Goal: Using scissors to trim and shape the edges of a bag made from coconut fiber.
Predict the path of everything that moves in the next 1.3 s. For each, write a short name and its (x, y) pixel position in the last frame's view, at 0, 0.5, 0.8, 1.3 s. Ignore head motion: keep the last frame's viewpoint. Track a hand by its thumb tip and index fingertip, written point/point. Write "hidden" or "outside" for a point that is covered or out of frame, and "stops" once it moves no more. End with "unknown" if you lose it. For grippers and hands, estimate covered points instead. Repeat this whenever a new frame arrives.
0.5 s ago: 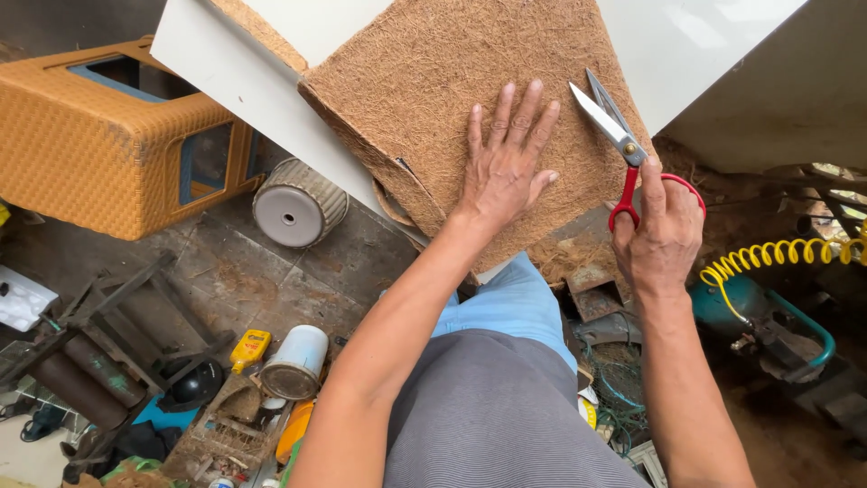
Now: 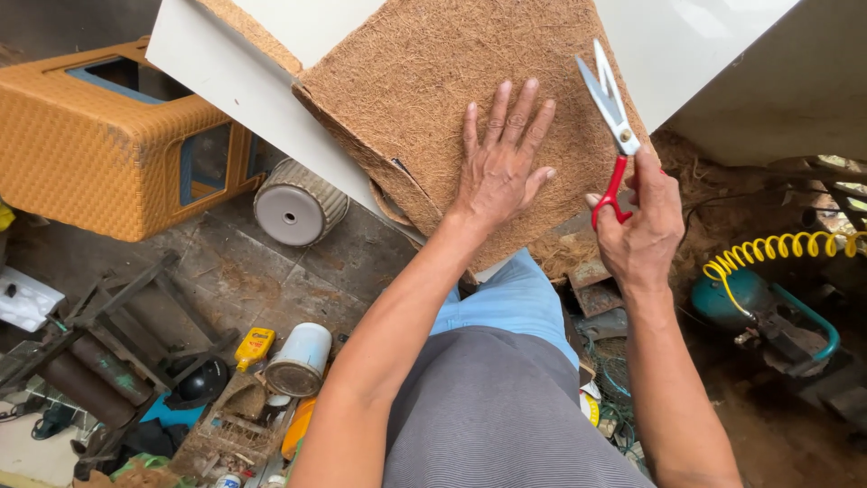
red-handled scissors: (625, 138) (659, 164) (650, 145) (673, 166)
left hand: (556, 171)/(549, 102) (579, 152)/(577, 85) (575, 136)/(570, 72) outside
right hand: (595, 194)/(643, 150) (626, 214)/(678, 178) (625, 197)/(670, 157) (627, 210)/(677, 179)

